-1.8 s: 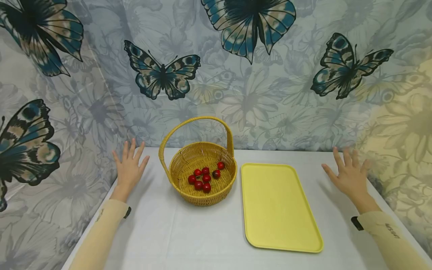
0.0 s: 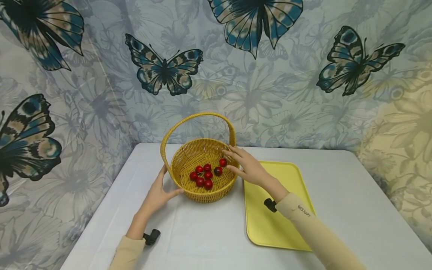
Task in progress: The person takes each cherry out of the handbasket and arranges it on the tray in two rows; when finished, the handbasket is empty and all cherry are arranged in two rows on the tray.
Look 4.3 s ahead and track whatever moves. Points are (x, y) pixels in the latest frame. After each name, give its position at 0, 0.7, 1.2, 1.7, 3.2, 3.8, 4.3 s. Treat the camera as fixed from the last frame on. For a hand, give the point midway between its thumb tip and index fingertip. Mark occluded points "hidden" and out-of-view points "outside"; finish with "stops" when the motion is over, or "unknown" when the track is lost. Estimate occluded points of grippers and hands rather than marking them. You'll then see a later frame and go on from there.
red cherry: (208, 184) (208, 184) (208, 184) (209, 184) (211, 172) (221, 169) (234, 169)
right hand: (232, 159) (217, 176) (214, 182) (214, 185) (217, 173) (227, 171) (237, 171)

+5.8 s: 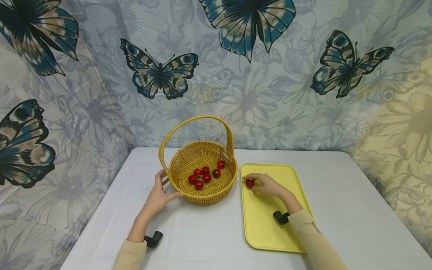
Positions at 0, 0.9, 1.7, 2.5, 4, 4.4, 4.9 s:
right hand: (254, 185) (256, 183) (248, 169) (227, 164) (224, 166) stops

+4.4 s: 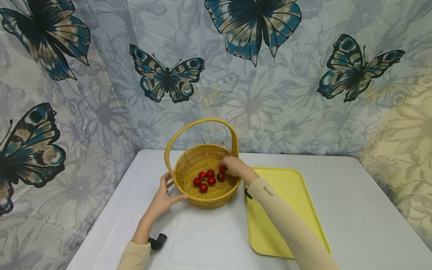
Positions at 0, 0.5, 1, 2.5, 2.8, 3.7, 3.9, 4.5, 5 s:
red cherry: (223, 169) (222, 168) (223, 166) (243, 170) (252, 173) (265, 181) (266, 183) (265, 187) (265, 187)
right hand: (228, 171) (226, 170) (226, 169) (247, 172) (255, 175) (270, 184) (270, 186) stops

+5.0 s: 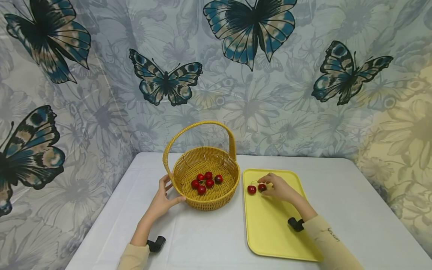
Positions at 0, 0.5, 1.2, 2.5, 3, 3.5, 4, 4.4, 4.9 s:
dark red cherry: (218, 179) (218, 179) (218, 179) (218, 179) (219, 179) (219, 179) (218, 177) (218, 175) (224, 169)
right hand: (266, 189) (261, 181) (237, 172) (221, 177) (222, 180) (223, 181) (221, 177) (222, 176) (228, 170)

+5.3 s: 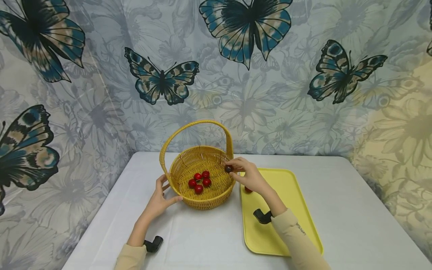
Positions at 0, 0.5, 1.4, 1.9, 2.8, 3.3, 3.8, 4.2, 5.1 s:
dark red cherry: (229, 169) (240, 172) (269, 180) (271, 185) stops
right hand: (234, 170) (246, 174) (274, 181) (277, 186) (276, 183) (264, 174) (242, 170) (228, 172) (213, 174)

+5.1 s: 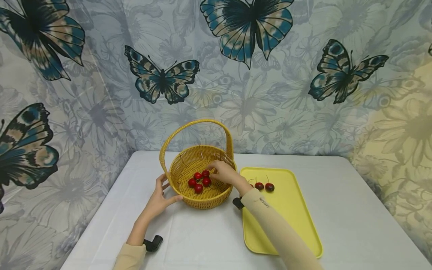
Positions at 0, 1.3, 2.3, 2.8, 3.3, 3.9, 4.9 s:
red cherry: (206, 174) (206, 172) (207, 171) (212, 170) (225, 173) (244, 174) (275, 185)
right hand: (213, 173) (210, 173) (212, 172) (217, 172) (228, 174) (248, 177) (279, 187)

